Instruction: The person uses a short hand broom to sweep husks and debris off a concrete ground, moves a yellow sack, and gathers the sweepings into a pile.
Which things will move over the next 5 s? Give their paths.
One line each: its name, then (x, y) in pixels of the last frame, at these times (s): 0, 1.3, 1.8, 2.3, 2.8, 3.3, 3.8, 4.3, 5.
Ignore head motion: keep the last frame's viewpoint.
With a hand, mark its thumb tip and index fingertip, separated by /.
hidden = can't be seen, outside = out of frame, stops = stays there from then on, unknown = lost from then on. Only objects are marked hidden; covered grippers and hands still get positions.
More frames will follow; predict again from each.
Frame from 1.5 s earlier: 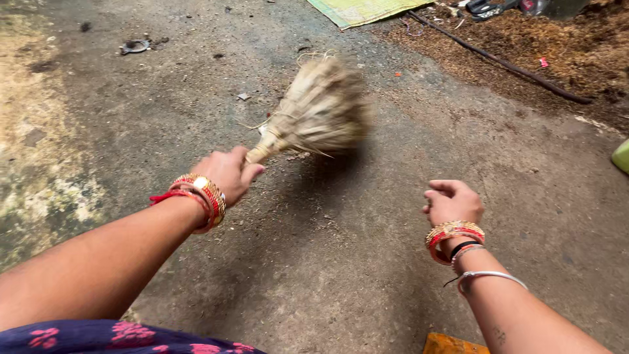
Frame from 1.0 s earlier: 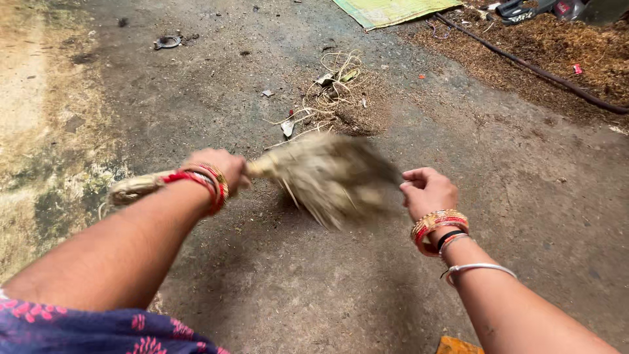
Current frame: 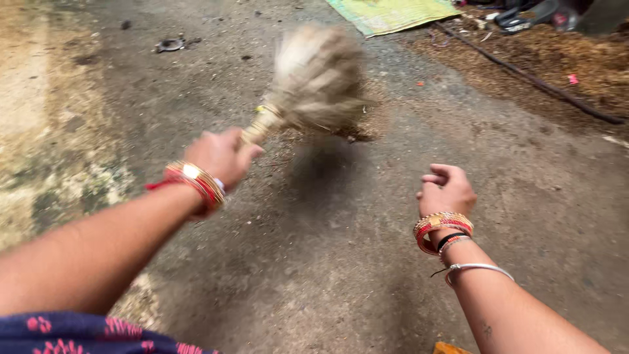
short straw hand broom: (278, 110) (576, 302) (380, 146) (582, 255) (496, 159) (366, 163) (487, 185) (360, 125) (221, 224)
left hand: (263, 154)/(242, 152) (414, 208)/(404, 194) (388, 171)/(381, 158) (386, 176)/(381, 166) (392, 175)/(387, 165) (358, 157)/(353, 150) (328, 158)/(322, 148) (296, 141)/(283, 112) (177, 200)/(166, 159)
right hand: (435, 182)/(433, 168) (466, 259)/(466, 272) (372, 197)/(377, 199) (510, 241)/(509, 253) (455, 202)/(467, 192) (365, 218)/(368, 205) (431, 204)/(447, 205) (359, 191)/(379, 171) (260, 222)/(242, 215)

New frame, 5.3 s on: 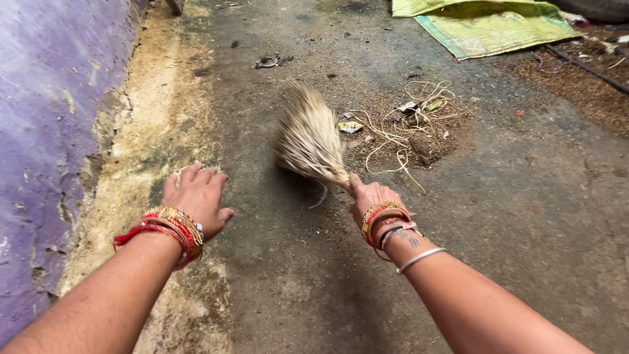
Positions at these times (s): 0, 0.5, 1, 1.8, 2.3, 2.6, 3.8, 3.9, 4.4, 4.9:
short straw hand broom: (332, 169) (329, 293) (363, 201) (398, 188) (402, 186) (296, 177) (229, 205) (271, 192) (251, 218) (343, 151)
left hand: (232, 211)/(223, 173) (299, 214)/(296, 178) (289, 201)/(278, 171) (312, 209)/(303, 178) (299, 218)/(289, 190) (246, 174)/(234, 147) (188, 198)/(179, 168) (197, 201)/(189, 172) (217, 203)/(212, 176) (320, 181)/(293, 181)
right hand: (352, 203)/(352, 189) (370, 297)/(358, 276) (405, 228)/(425, 216) (428, 221)/(453, 224) (415, 204)/(446, 199) (332, 221)/(342, 211) (258, 241)/(273, 233) (281, 225)/(300, 223) (285, 239)/(302, 234) (351, 189)/(356, 197)

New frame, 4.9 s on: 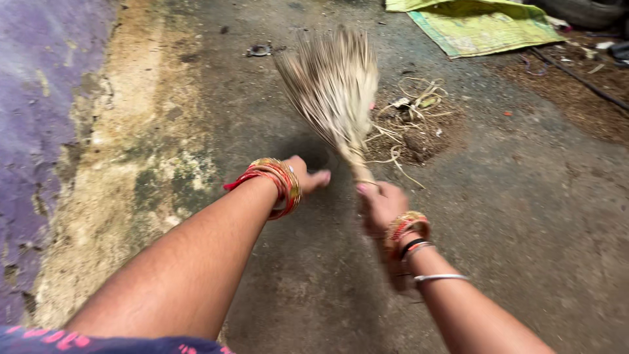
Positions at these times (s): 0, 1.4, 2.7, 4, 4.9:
short straw hand broom: (351, 148) (343, 133) (566, 165) (472, 118) outside
left hand: (327, 178)/(298, 177) (338, 160)/(318, 152) (553, 187)/(511, 190) (487, 130)/(466, 135) (486, 112)/(515, 62)
right hand: (359, 186)/(363, 194) (537, 187)/(538, 180) outside/(624, 201) (518, 128)/(501, 155) (621, 222)/(627, 233)

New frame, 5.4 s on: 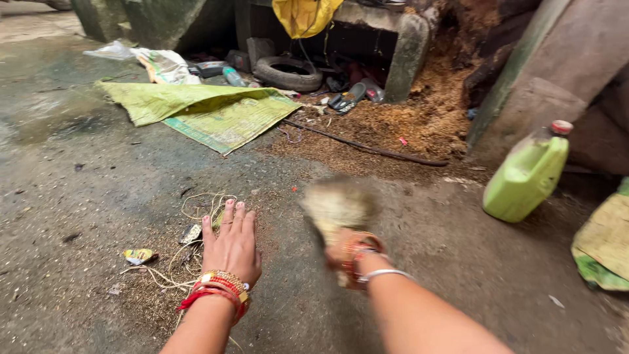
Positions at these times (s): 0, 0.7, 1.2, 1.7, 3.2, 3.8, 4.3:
short straw hand broom: (337, 226) (351, 230) (268, 184) (227, 225) (256, 256) (140, 267) (227, 332)
tangle of pale string: (192, 246) (192, 246) (192, 246) (192, 246) (192, 246) (140, 297) (118, 266)
yellow and white wrapper: (139, 256) (139, 256) (139, 256) (139, 256) (139, 256) (108, 277) (87, 277)
pile of brown husks and debris: (172, 290) (172, 290) (172, 290) (172, 290) (172, 290) (194, 295) (151, 277)
left hand: (254, 249)/(249, 210) (241, 254)/(239, 218) (205, 259)/(195, 226) (198, 265)/(190, 230) (239, 293)/(236, 302) (145, 298)/(125, 304) outside
right hand: (334, 266)/(340, 260) (302, 256)/(310, 250) (275, 238)/(281, 223) (251, 268)/(252, 254) (298, 236)/(298, 236) (291, 253)/(294, 251) (286, 249)/(288, 249)

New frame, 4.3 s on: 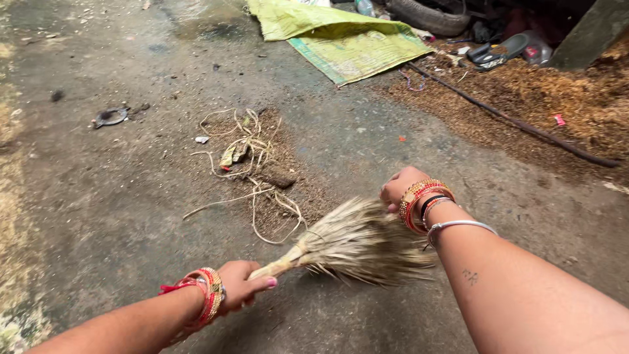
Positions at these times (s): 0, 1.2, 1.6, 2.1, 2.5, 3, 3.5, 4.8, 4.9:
short straw hand broom: (307, 251) (298, 202) (284, 160) (321, 195) (312, 173) (271, 177) (341, 227) (284, 157) (305, 162)
left hand: (273, 275)/(260, 282) (291, 225)/(268, 230) (288, 191)/(270, 205) (310, 227)/(291, 230) (316, 201)/(294, 214) (265, 210)/(240, 214) (312, 255)/(293, 261) (285, 191)/(262, 193) (310, 199)/(287, 204)
right hand: (386, 195)/(386, 196) (403, 204)/(401, 204) (415, 202)/(415, 203) (428, 213)/(426, 215) (431, 214)/(430, 216) (420, 213)/(420, 216) (406, 204)/(405, 206) (442, 221)/(440, 222) (460, 220)/(457, 220)

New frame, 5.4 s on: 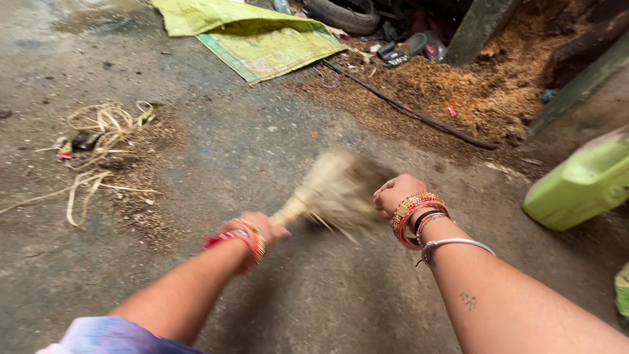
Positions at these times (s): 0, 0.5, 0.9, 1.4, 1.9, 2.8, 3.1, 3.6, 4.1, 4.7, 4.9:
short straw hand broom: (300, 205) (398, 232) (382, 216) (372, 206) (317, 189) (270, 169) (258, 151) (216, 179) (229, 213) (137, 164) (171, 142)
left hand: (289, 235)/(266, 231) (386, 265)/(356, 263) (378, 242)/(354, 241) (367, 240)/(342, 249) (320, 217)/(297, 221) (275, 191)/(256, 205) (265, 182)/(244, 197) (213, 211)/(190, 216) (202, 248)/(187, 257) (159, 199)/(139, 211) (193, 193)/(176, 195)
right hand: (379, 200)/(375, 200) (440, 182)/(431, 187) (440, 186)/(430, 189) (427, 173)/(418, 177) (413, 183)/(407, 184) (417, 184)/(408, 187) (396, 182)/(392, 181) (355, 184)/(351, 183) (338, 181)/(334, 180) (219, 172)/(233, 188) (169, 158)/(190, 178)

